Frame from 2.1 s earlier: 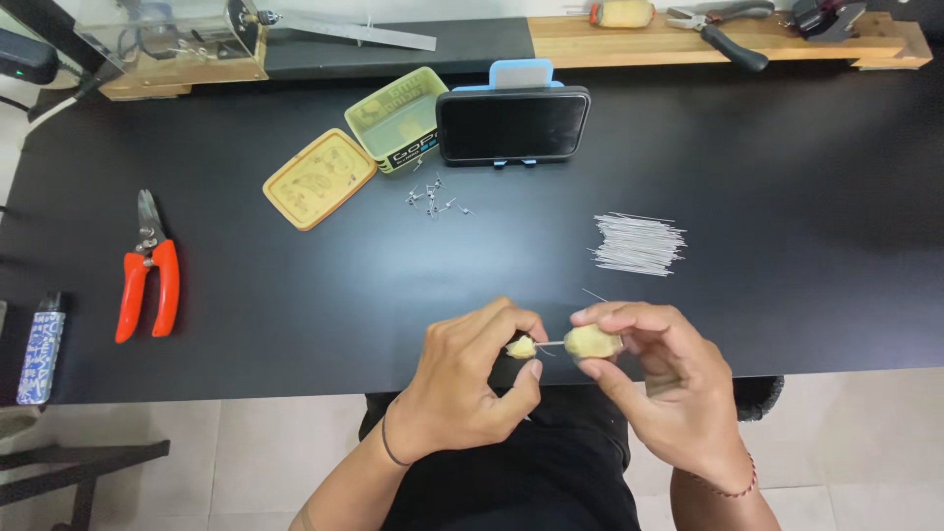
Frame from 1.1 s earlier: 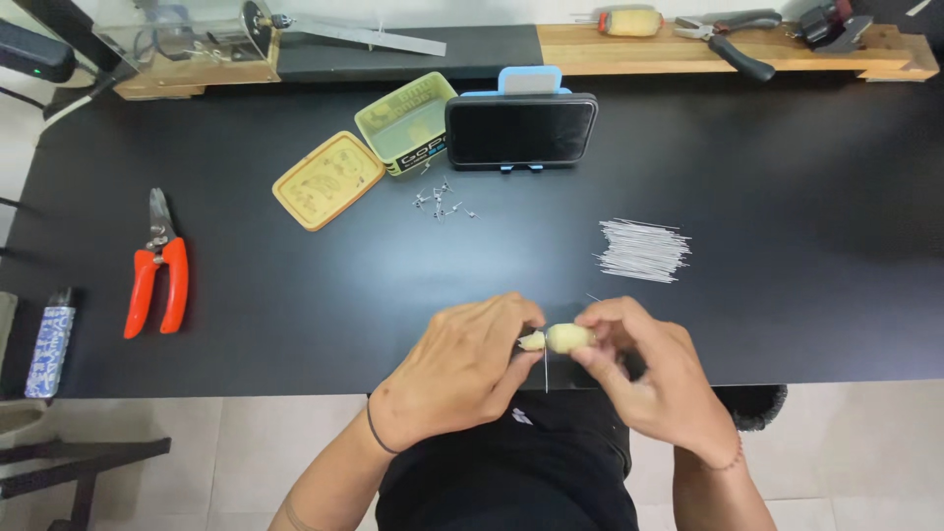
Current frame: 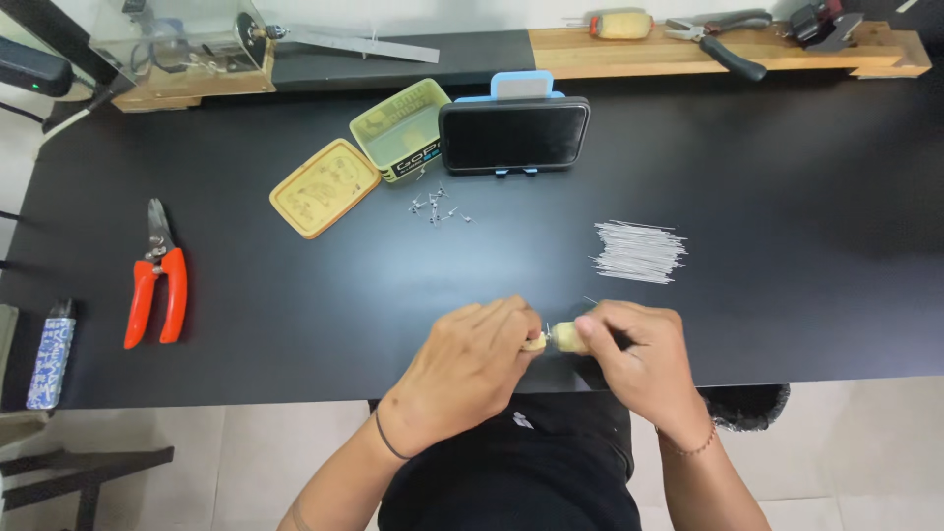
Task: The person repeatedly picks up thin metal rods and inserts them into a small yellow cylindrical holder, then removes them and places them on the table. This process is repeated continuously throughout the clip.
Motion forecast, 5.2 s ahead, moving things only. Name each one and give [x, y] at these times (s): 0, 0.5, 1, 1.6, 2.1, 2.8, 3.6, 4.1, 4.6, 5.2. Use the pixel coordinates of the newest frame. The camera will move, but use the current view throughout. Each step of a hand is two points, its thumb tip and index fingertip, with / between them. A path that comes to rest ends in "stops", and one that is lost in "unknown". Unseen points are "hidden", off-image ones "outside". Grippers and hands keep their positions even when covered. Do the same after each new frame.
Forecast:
black-handled winding tool with yellow tip and metal pin: [534, 342] [431, 266] [453, 291] [513, 402] [520, 409] [515, 357] hidden hidden [533, 344] [525, 335]
yellow cylindrical holder: [572, 336] hidden hidden hidden hidden [593, 352] [581, 359] [574, 344] [566, 334] [587, 320]
thin metal rod: [596, 302] [596, 302] [613, 304] [569, 390] [538, 402] [538, 362] [550, 326] [545, 338] [540, 348] [539, 329]
left hand: [532, 331]/[526, 340] [426, 280]/[419, 276] [465, 307]/[451, 293] [515, 417]/[522, 388] [523, 423]/[532, 403] [525, 370]/[529, 351] [542, 365]/[572, 343] [532, 351]/[569, 332] [521, 342]/[555, 320] [530, 345]/[518, 329]
right hand: [588, 312]/[598, 360] [630, 326]/[634, 302] [603, 350]/[620, 322] [592, 371]/[579, 370] [566, 386]/[551, 399] [588, 371]/[600, 347] [597, 331]/[571, 371] [601, 326]/[576, 349] [580, 336]/[574, 316] [582, 340]/[581, 316]

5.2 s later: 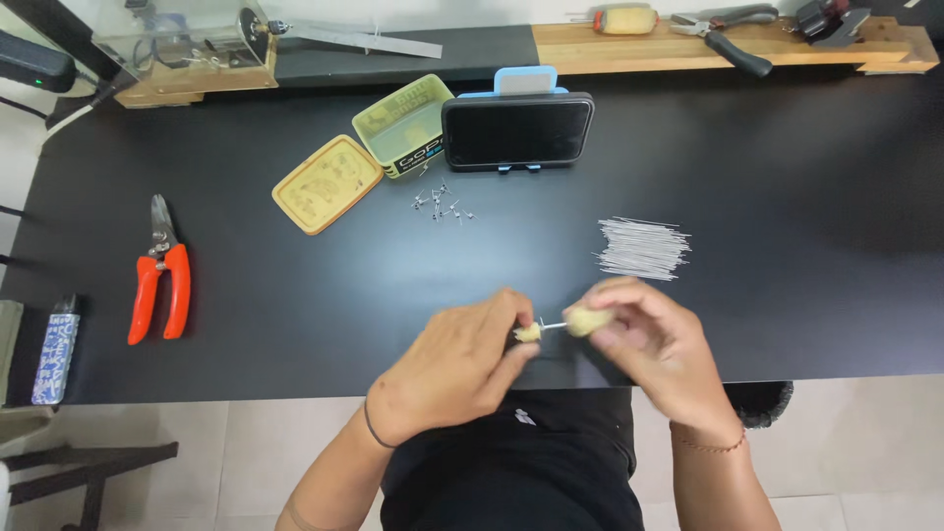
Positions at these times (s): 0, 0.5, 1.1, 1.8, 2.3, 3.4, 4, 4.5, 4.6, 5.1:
black-handled winding tool with yellow tip and metal pin: [527, 333] [462, 275] [535, 391] [534, 397] [519, 356] [555, 361] [542, 344] [540, 343] [536, 341] [523, 326]
yellow cylindrical holder: [588, 319] hidden hidden hidden [618, 339] [591, 354] [578, 339] [575, 336] [576, 334] [622, 309]
thin metal rod: hidden hidden [570, 390] [553, 404] [553, 364] [566, 329] [552, 347] [550, 345] [552, 338] [539, 319]
left hand: [532, 344]/[520, 327] [457, 286]/[448, 274] [535, 396]/[544, 377] [541, 412]/[545, 396] [533, 376]/[540, 351] [542, 362]/[585, 339] [535, 348]/[563, 321] [538, 347]/[556, 327] [540, 347]/[545, 329] [525, 344]/[520, 323]
right hand: [584, 339]/[583, 314] [647, 278]/[642, 272] [615, 359]/[592, 362] [593, 370]/[567, 388] [600, 378]/[566, 363] [609, 330]/[579, 371] [579, 356]/[593, 325] [580, 358]/[589, 342] [580, 344]/[582, 321] [623, 314]/[615, 294]

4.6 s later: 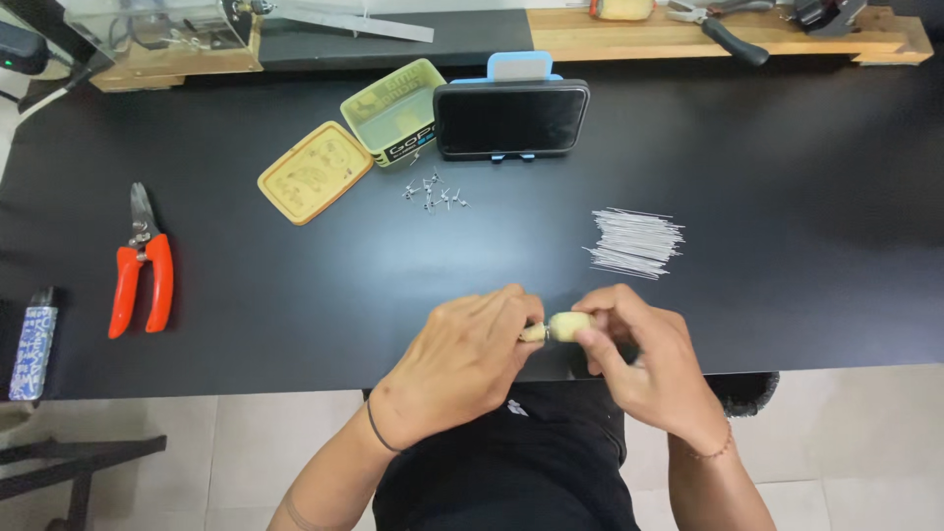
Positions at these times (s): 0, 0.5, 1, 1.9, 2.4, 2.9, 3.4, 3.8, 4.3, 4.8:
black-handled winding tool with yellow tip and metal pin: [531, 333] [518, 318] [449, 265] [534, 389] [532, 384] [515, 345] [527, 344] [529, 340] [532, 336] [535, 332]
yellow cylindrical holder: [571, 326] [618, 300] hidden hidden hidden [600, 330] [567, 342] [585, 350] [581, 335] [570, 325]
thin metal rod: [547, 330] [534, 310] hidden hidden hidden hidden hidden hidden hidden hidden
thin metal rod: hidden hidden hidden [567, 388] [548, 390] [543, 351] [545, 347] [560, 313] [551, 311] [546, 334]
left hand: [535, 339]/[541, 321] [520, 336]/[515, 315] [449, 278]/[442, 264] [537, 400]/[545, 372] [538, 400]/[549, 381] [526, 361]/[533, 340] [534, 355]/[542, 337] [546, 357]/[568, 334] [533, 344]/[571, 322] [530, 333]/[552, 312]
right hand: [575, 336]/[577, 313] [618, 305]/[610, 285] [638, 275]/[637, 277] [598, 357]/[583, 367] [588, 362]/[568, 381] [613, 346]/[601, 342] [590, 348]/[584, 333] [605, 326]/[641, 373] [608, 316]/[617, 354] [577, 331]/[581, 305]

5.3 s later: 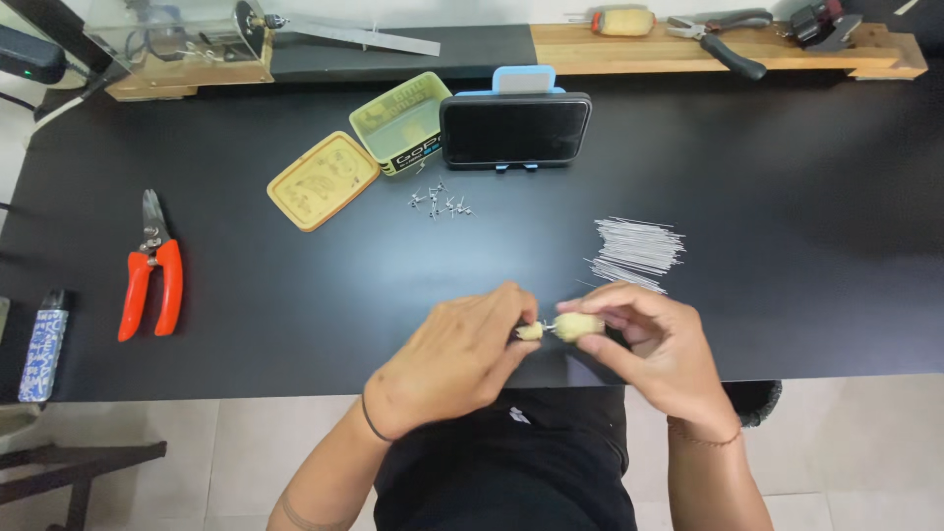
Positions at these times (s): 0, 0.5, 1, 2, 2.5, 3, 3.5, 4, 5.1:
black-handled winding tool with yellow tip and metal pin: [528, 332] [451, 267] [516, 358] [515, 341] [532, 344] [551, 354] [537, 340] [531, 337] [469, 289]
yellow cylindrical holder: [578, 326] [624, 343] [676, 361] [607, 350] [570, 343] [585, 347] [569, 333] [568, 330] hidden
thin metal rod: hidden [608, 278] [591, 329] [546, 350] [550, 346] [548, 346] [547, 347] [544, 341] hidden
thin metal rod: [596, 286] [596, 286] [596, 286] [596, 286] [596, 286] hidden hidden hidden [575, 329]
left hand: [531, 341]/[526, 328] [445, 279]/[438, 267] [527, 365]/[521, 340] [520, 354]/[534, 337] [542, 356]/[549, 339] [545, 353]/[581, 331] [531, 341]/[557, 318] [531, 341]/[545, 326] [466, 300]/[456, 290]
right hand: [575, 335]/[573, 314] [637, 299]/[634, 292] [626, 332]/[618, 330] [587, 375]/[555, 346] [591, 348]/[583, 343] [612, 326]/[586, 361] [578, 341]/[578, 308] [576, 345]/[583, 335] [572, 379]/[580, 332]

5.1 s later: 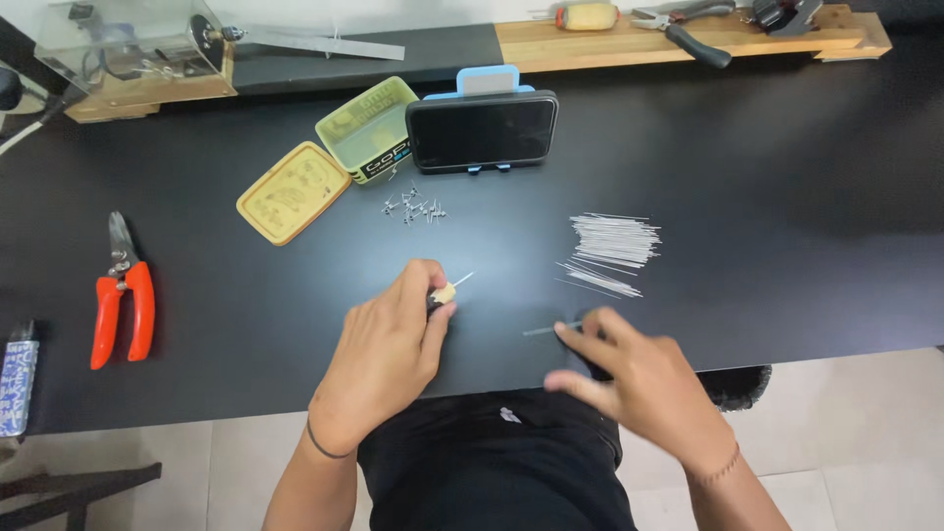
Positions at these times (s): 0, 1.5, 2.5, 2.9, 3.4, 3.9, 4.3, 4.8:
black-handled winding tool with yellow tip and metal pin: [443, 295] [475, 357] [512, 361] [501, 352] [511, 349] [503, 344] [391, 260] [459, 322]
yellow cylindrical holder: hidden [561, 363] [550, 353] [542, 342] [546, 343] [541, 336] [626, 313] [645, 319]
thin metal rod: [550, 329] [496, 361] [517, 321] [507, 329] [519, 346] [513, 337] hidden hidden
left hand: [441, 306]/[430, 297] [487, 373]/[495, 350] [516, 378]/[509, 347] [507, 359]/[500, 345] [506, 349]/[511, 342] [500, 338]/[494, 344] [387, 282]/[389, 271] [465, 333]/[449, 319]
right hand: [552, 379]/[558, 330] [542, 387]/[515, 361] [555, 340]/[581, 362] [538, 347]/[541, 331] [559, 311]/[590, 351] [552, 311]/[566, 361] [594, 299]/[577, 279] [605, 294]/[603, 300]

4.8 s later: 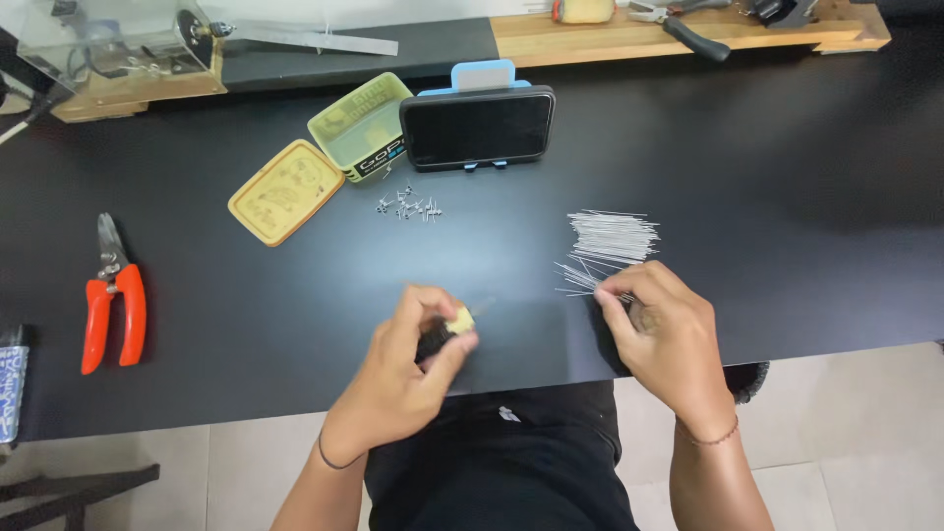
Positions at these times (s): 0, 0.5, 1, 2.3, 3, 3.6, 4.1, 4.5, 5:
black-handled winding tool with yellow tip and metal pin: [456, 322] [499, 411] [496, 408] [498, 353] [514, 354] [500, 343] [491, 335] [409, 267] [472, 349]
yellow cylindrical holder: [643, 316] hidden hidden [536, 347] [545, 344] [533, 334] [550, 322] [594, 329] [652, 337]
thin metal rod: [590, 276] [525, 422] [519, 404] [513, 355] [512, 319] [510, 346] [506, 327] hidden hidden
left hand: [462, 332]/[445, 318] [508, 426]/[511, 404] [499, 416]/[507, 400] [510, 364]/[508, 348] [503, 350]/[523, 338] [493, 343]/[514, 325] [500, 342]/[484, 331] [402, 288]/[396, 272] [486, 357]/[470, 333]
right hand: [603, 291]/[601, 297] [552, 376]/[532, 394] [553, 371]/[534, 391] [550, 357]/[540, 337] [564, 311]/[588, 356] [536, 351]/[547, 330] [546, 341]/[542, 314] [599, 307]/[607, 278] [608, 311]/[602, 314]

